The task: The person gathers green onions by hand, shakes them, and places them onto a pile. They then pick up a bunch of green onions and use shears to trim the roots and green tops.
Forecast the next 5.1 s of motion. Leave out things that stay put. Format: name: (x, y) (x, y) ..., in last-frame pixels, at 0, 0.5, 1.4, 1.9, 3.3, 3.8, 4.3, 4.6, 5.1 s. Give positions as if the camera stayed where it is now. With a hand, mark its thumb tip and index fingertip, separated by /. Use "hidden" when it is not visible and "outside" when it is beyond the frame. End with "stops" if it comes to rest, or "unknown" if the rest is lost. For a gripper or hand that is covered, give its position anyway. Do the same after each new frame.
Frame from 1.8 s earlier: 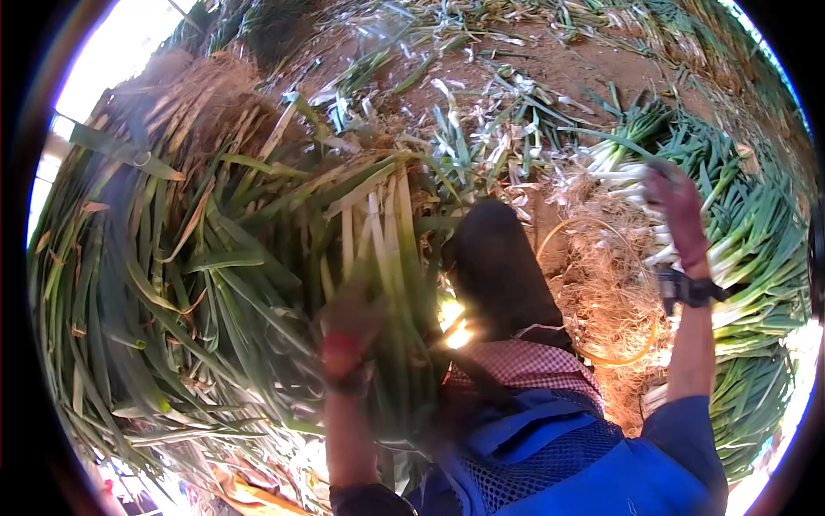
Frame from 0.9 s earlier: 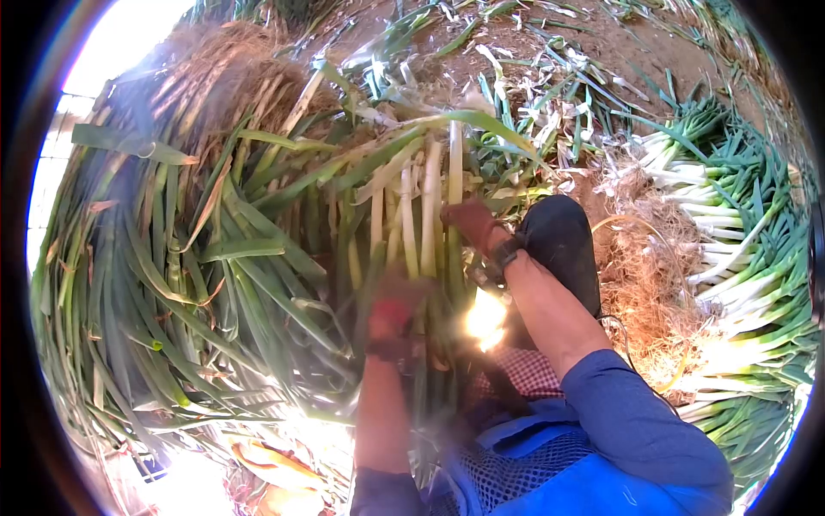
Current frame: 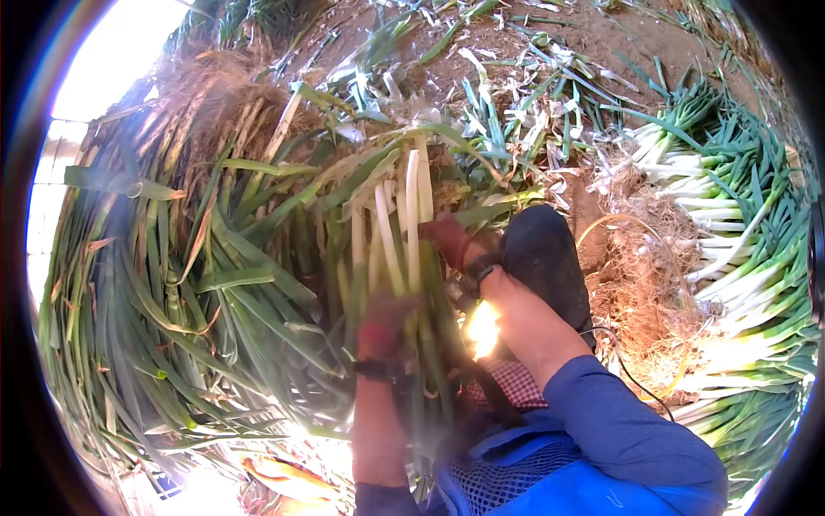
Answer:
bunch of green onions: (410, 264) (398, 257) (413, 258) (393, 254) (241, 291) hidden (257, 500) (288, 455) (288, 426)
left hand: (411, 298)/(409, 281) (399, 309)/(401, 292) (373, 266)/(344, 251) (356, 280)/(347, 273) (268, 287)/(189, 246) unknown
right hand: (418, 231)/(416, 227) (401, 222)/(389, 219) (433, 217)/(417, 214) (424, 231)/(407, 223) (226, 261)/(192, 253) unknown

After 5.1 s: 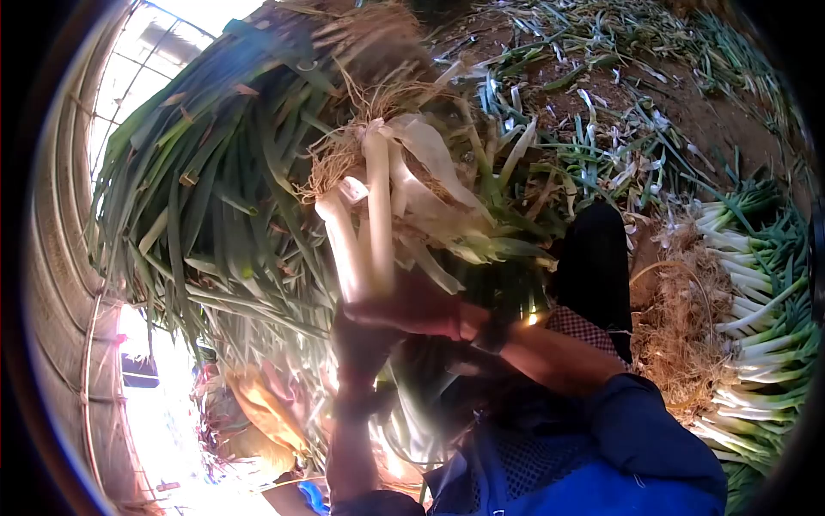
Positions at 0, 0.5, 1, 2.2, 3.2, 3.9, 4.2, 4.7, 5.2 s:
bunch of green onions: (374, 290) (381, 307) (350, 350) (278, 371) (357, 349) (402, 345) (408, 347) (397, 380) (391, 398)
left hand: (410, 321)/(378, 291) (415, 329)/(387, 301) (378, 374)/(364, 356) (295, 379)/(287, 350) (388, 372)/(370, 344) (425, 355)/(384, 335) (432, 353)/(387, 334) (433, 354)/(410, 335) (435, 360)/(409, 335)
right hand: (351, 308)/(356, 285) (421, 143)/(412, 133) (566, 94)/(558, 82) (552, 96)/(544, 76) (459, 85)/(467, 72) (438, 170)/(443, 156) (438, 234)/(434, 222) (445, 314)/(396, 296) (455, 336)/(437, 322)

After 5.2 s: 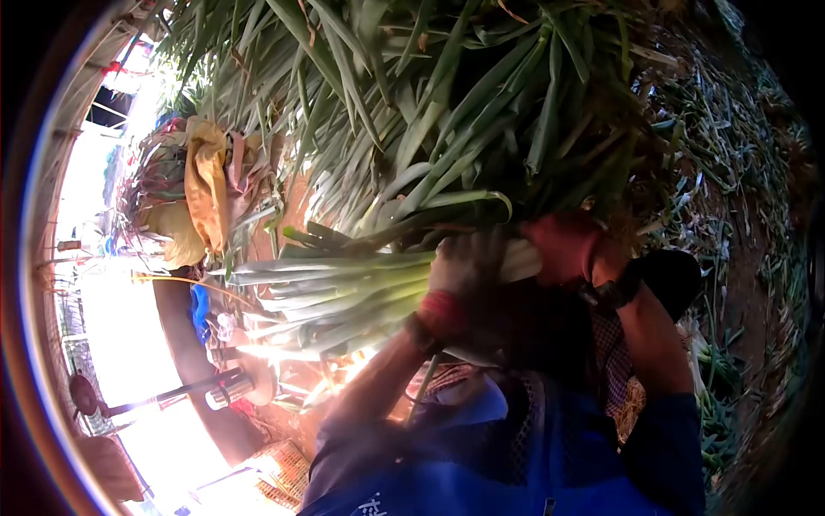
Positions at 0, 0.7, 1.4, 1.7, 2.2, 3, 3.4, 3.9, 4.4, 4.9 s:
left hand: (497, 270)/(497, 224) (340, 301)/(326, 283) (222, 356)/(217, 358) (356, 324)/(351, 301) (265, 326)/(265, 322) (362, 269)/(363, 252) (390, 283)/(392, 268) (222, 308)/(216, 297) (523, 332)/(537, 320) (489, 329)/(476, 305)
right hand: (547, 265)/(533, 234) (547, 280)/(538, 244) (546, 283)/(537, 247) (547, 282)/(537, 246) (546, 281)/(538, 247) (544, 288)/(537, 251) (541, 288)/(536, 252) (544, 285)/(536, 253) (549, 284)/(540, 249) (543, 303)/(539, 277)

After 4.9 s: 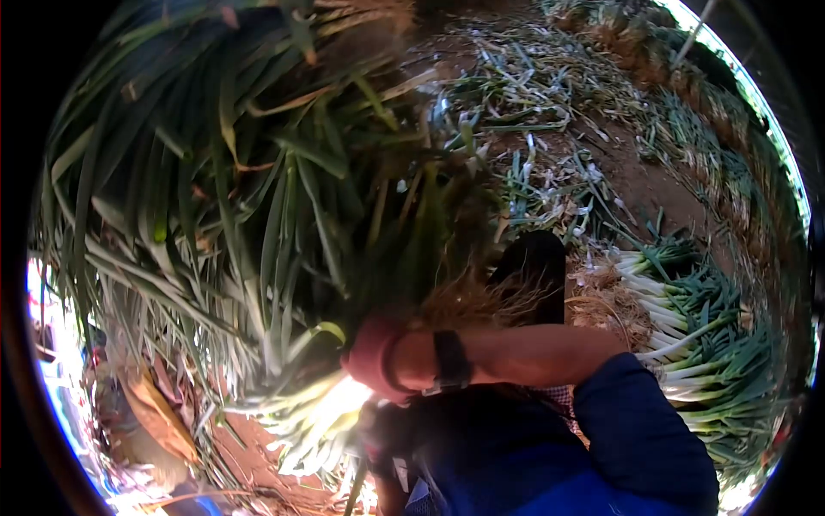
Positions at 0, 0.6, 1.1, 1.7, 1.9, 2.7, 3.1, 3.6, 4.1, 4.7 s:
bunch of green onions: (348, 393) (230, 257) (690, 279) (675, 381) (675, 381) hidden hidden hidden hidden hidden
bunch of green onions: hidden hidden hidden hidden hidden (433, 217) (441, 206) (441, 205) (472, 206) (468, 216)
left hand: (403, 415)/(385, 402) (328, 383)/(313, 367) (755, 424)/(756, 409) (574, 281)/(574, 254) (453, 246)/(453, 231) (424, 268)/(404, 244) (418, 252)/(399, 237) (410, 228)/(402, 218) (427, 243)/(423, 240) (447, 234)/(446, 230)
right hand: (401, 384)/(387, 366) (352, 394)/(339, 339) (743, 424)/(764, 419) (660, 421)/(677, 411) (663, 431)/(675, 414) (445, 183)/(451, 188) (469, 174)/(474, 182) (458, 188)/(454, 198) (473, 185)/(465, 184) (468, 193)/(457, 194)

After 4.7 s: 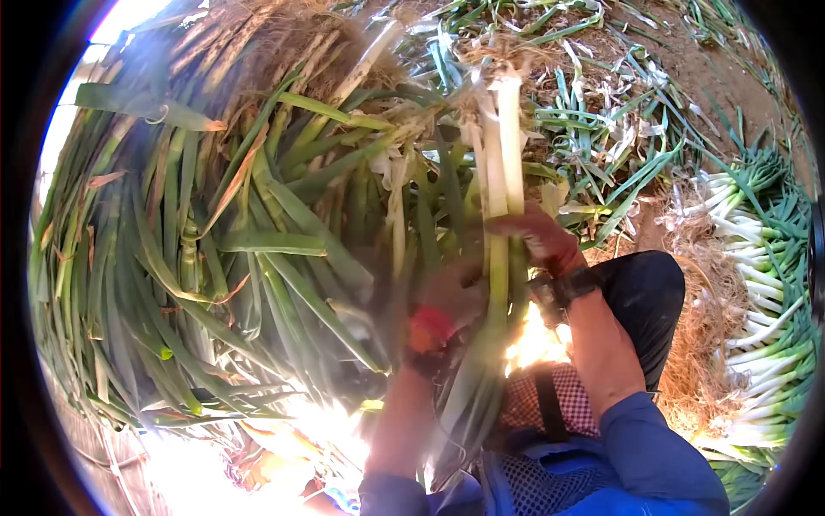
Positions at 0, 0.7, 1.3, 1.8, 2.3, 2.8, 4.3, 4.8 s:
bunch of green onions: (503, 252) (542, 261) (542, 269) (575, 278) (578, 271) (566, 269) hidden hidden
left hand: (481, 274)/(482, 259) (448, 267)/(441, 245) (513, 281)/(509, 251) (477, 236)/(452, 218) (407, 44)/(428, 39) (462, 238)/(461, 211) unknown
right hand: (494, 217)/(482, 212) (563, 201)/(523, 182) (555, 240)/(542, 224) (614, 246)/(598, 218) (606, 240)/(583, 202) (599, 238)/(583, 229) unknown

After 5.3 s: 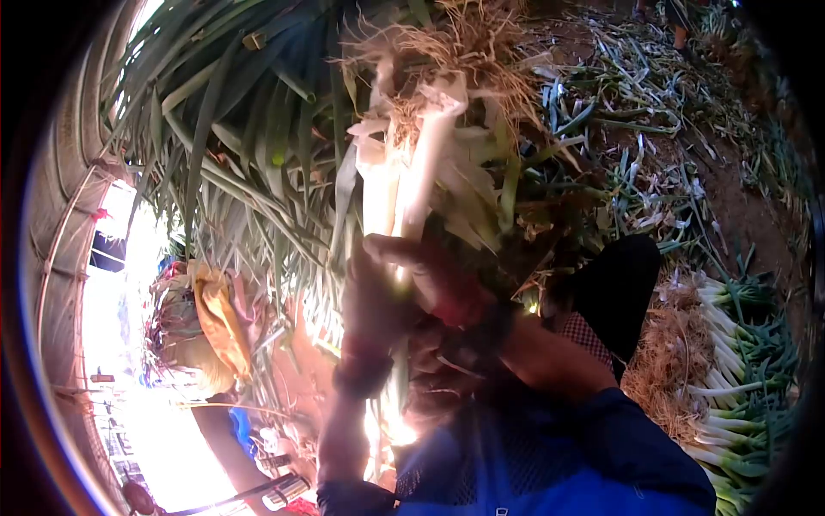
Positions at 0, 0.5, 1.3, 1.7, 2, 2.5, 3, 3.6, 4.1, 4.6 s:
bunch of green onions: (393, 252) (428, 247) (424, 323) (435, 339) (422, 324) (417, 329) (392, 300) (236, 311) (237, 305) (309, 273)
left hand: (425, 289)/(373, 235) (433, 294)/(397, 240) (430, 349)/(402, 316) (424, 363)/(408, 317) (417, 352)/(399, 305) (410, 346)/(392, 309) (414, 320)/(376, 285) (263, 305)/(237, 288) (266, 298)/(236, 291) (338, 267)/(306, 251)
right hand: (378, 242)/(364, 230) (522, 120)/(481, 119) (563, 119)/(553, 121) (573, 146)/(575, 136) (569, 135)/(574, 110) (569, 141)/(575, 145) (550, 159)/(559, 149) (445, 334)/(446, 317) (479, 352)/(475, 335) (571, 293)/(582, 284)

